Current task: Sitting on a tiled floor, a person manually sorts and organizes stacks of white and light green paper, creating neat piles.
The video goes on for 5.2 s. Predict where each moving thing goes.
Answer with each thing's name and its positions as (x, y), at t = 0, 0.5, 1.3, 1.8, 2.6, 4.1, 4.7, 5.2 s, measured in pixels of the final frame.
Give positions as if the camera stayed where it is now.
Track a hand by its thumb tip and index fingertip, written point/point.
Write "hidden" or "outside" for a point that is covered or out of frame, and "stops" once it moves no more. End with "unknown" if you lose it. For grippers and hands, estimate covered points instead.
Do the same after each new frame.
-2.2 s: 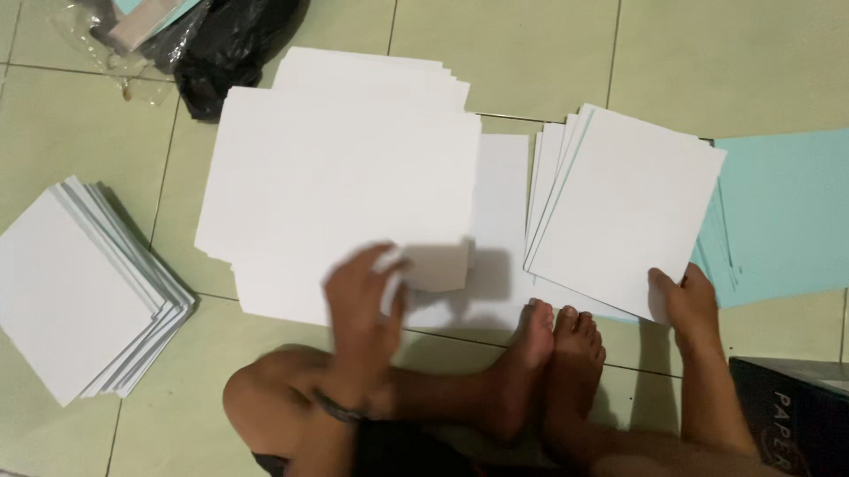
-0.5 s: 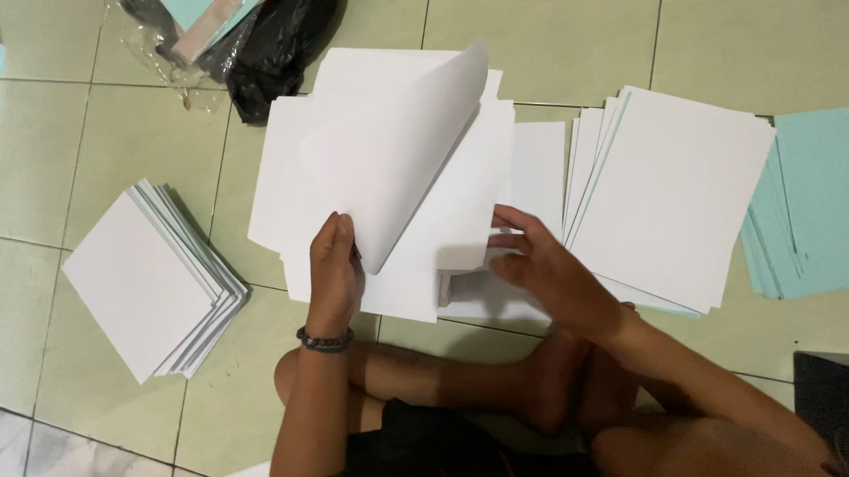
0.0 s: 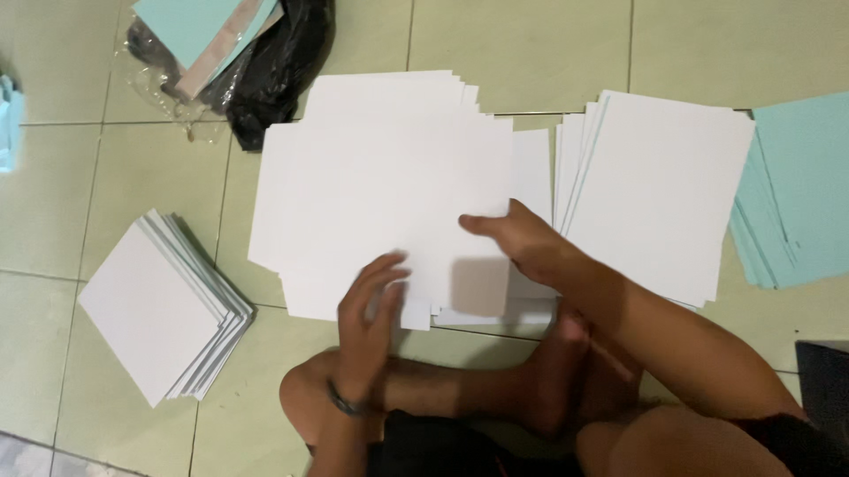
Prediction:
bundle of white sheets: (385, 205) (433, 199) (452, 210) (447, 202) (581, 288) (689, 227) (690, 206) (648, 191)
light green sheet: (809, 186) (809, 186) outside outside (649, 220) hidden hidden hidden
left hand: (392, 296)/(402, 287) (459, 294)/(447, 274) (465, 307)/(453, 294) (470, 306)/(454, 291) (541, 300)/(540, 277) (590, 229)/(582, 222) (584, 232)/(571, 217) (544, 295)/(542, 277)
right hand: (461, 221)/(475, 214) (655, 312)/(638, 301) (760, 226)/(804, 183) outside (661, 314)/(655, 307) (712, 264)/(738, 243) (675, 258)/(696, 241) (674, 271)/(687, 257)

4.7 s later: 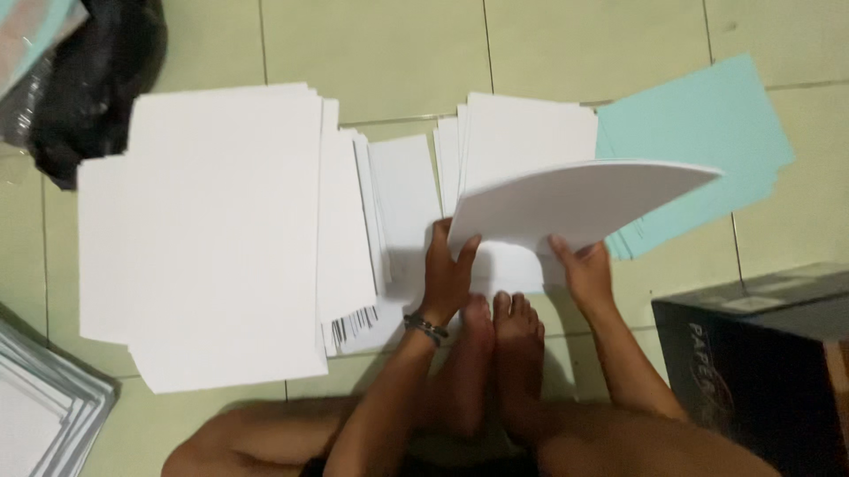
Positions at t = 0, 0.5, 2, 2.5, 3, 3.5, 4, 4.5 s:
bundle of white sheets: (564, 205) (529, 193) (532, 155) stops
bundle of white sheets: (225, 236) (225, 236) (201, 243) (222, 237) (323, 264) (595, 227) (608, 226) (510, 223)
left hand: (477, 244)/(463, 229) (445, 322)/(440, 303) (265, 316)/(255, 291) (234, 320)/(254, 294) (299, 360)/(288, 344) (485, 252)/(484, 234) (518, 236)/(506, 240) (467, 260)/(458, 237)
right hand: (559, 253)/(574, 234) (559, 268)/(569, 251) (329, 378)/(319, 327) (257, 288)/(285, 255) (432, 304)/(438, 302) (602, 256)/(615, 234) (622, 237)/(643, 225) (636, 171)/(644, 161)

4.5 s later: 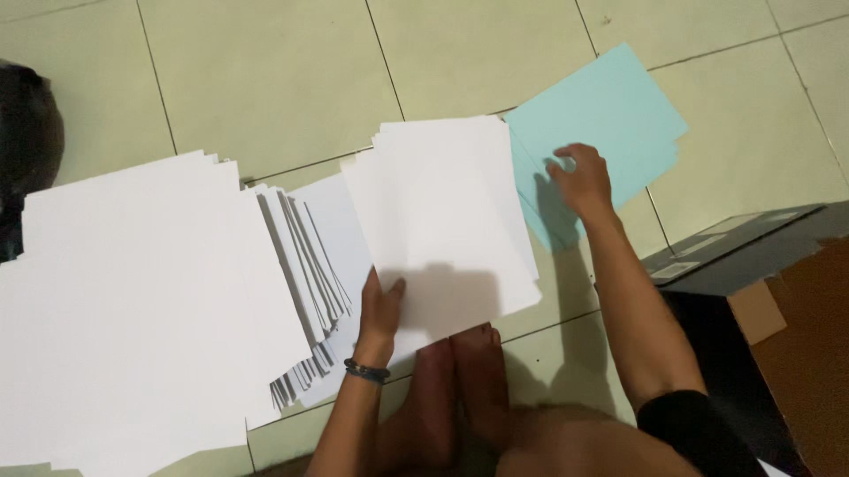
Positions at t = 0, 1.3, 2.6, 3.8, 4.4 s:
bundle of white sheets: (440, 238) (441, 299) (504, 245) (450, 212) (450, 212)
light green sheet: (600, 126) (476, 231) (473, 241) hidden hidden
left hand: (406, 284)/(395, 263) (401, 340)/(400, 318) (407, 288)/(402, 273) (186, 473)/(186, 442) (173, 410)/(188, 397)
right hand: (548, 165)/(555, 153) (530, 335)/(519, 336) (496, 265)/(500, 245) (341, 349)/(321, 317) (286, 337)/(273, 320)

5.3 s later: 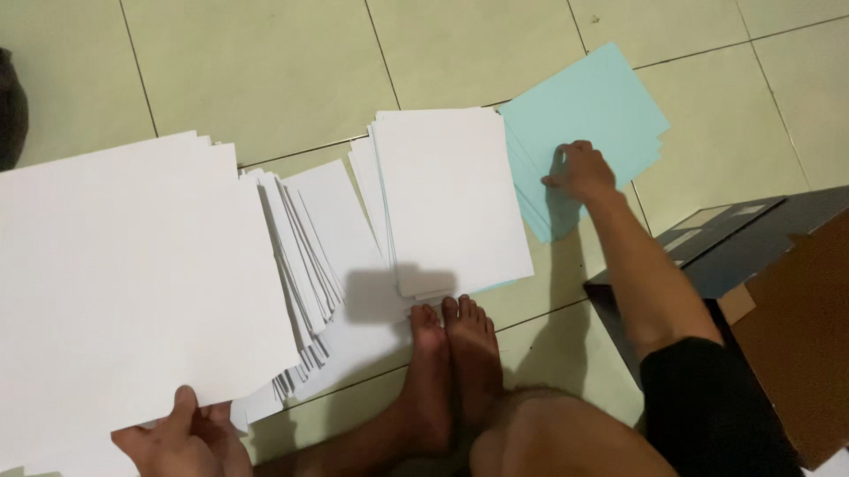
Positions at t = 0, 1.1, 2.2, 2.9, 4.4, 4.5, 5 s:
bundle of white sheets: (139, 298) (439, 277) (474, 287) (489, 221) (452, 204) stops
light green sheet: (586, 126) hidden (491, 203) (494, 214) hidden hidden hidden
left hand: (190, 396)/(160, 430) (386, 346)/(379, 298) (409, 300)/(395, 272) (395, 271)/(385, 264) (96, 468)/(72, 461) outside/(84, 474) (140, 444)/(126, 416)
right hand: (540, 189)/(561, 159) outside (547, 267)/(553, 236) (520, 218)/(531, 199) (421, 255)/(408, 235) (368, 299)/(339, 273) (261, 366)/(244, 310)

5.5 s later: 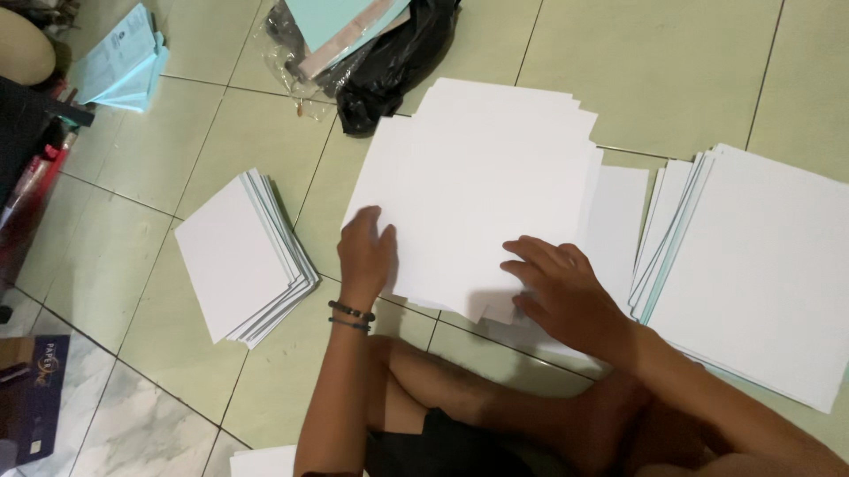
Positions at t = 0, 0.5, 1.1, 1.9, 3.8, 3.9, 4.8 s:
bundle of white sheets: (478, 199) (478, 199) (478, 198) (473, 198) (656, 208) (710, 281) (723, 329)
light green sheet: hidden hidden hidden hidden (841, 275) (840, 270) (830, 222)
left hand: (391, 234)/(381, 218) (406, 237)/(387, 222) (400, 209)/(389, 213) (415, 193)/(402, 196) (565, 270)/(506, 261) (589, 293)/(546, 277) (668, 299)/(659, 276)
right hand: (521, 306)/(508, 278) (528, 289)/(513, 274) (531, 290)/(516, 277) (531, 294)/(515, 278) (762, 405)/(747, 425) (738, 433)/(721, 440) (786, 341)/(815, 322)

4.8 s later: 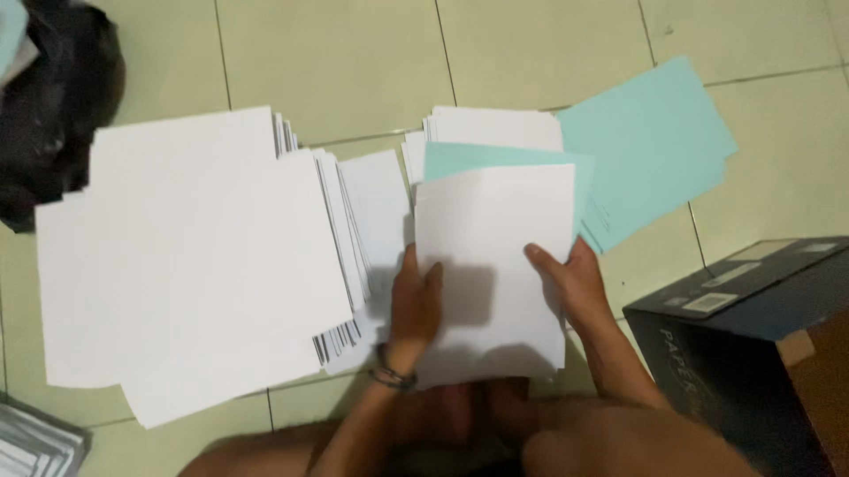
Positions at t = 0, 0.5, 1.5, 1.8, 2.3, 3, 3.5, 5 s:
stack of collated white and green paper: (488, 129) (488, 129) (488, 129) (494, 199) (493, 197) (494, 199) (490, 200) (541, 208)
bundle of white sheets: (491, 272) (566, 247) (488, 209) (489, 206) (489, 204) (488, 204) (488, 205) (539, 214)
light green sheet: (511, 159) (527, 241) hidden hidden hidden hidden hidden hidden
left hand: (440, 270)/(429, 249) (475, 280)/(447, 242) (451, 272)/(434, 254) (463, 281)/(421, 248) (454, 273)/(420, 246) (449, 271)/(420, 247) (454, 278)/(420, 250) (433, 215)/(455, 200)
right hand: (530, 260)/(543, 233) (593, 240)/(605, 209) (542, 246)/(562, 226) (535, 249)/(563, 242) (530, 239)/(567, 239) (529, 223)/(564, 235) (534, 227)/(563, 234) (593, 268)/(590, 267)

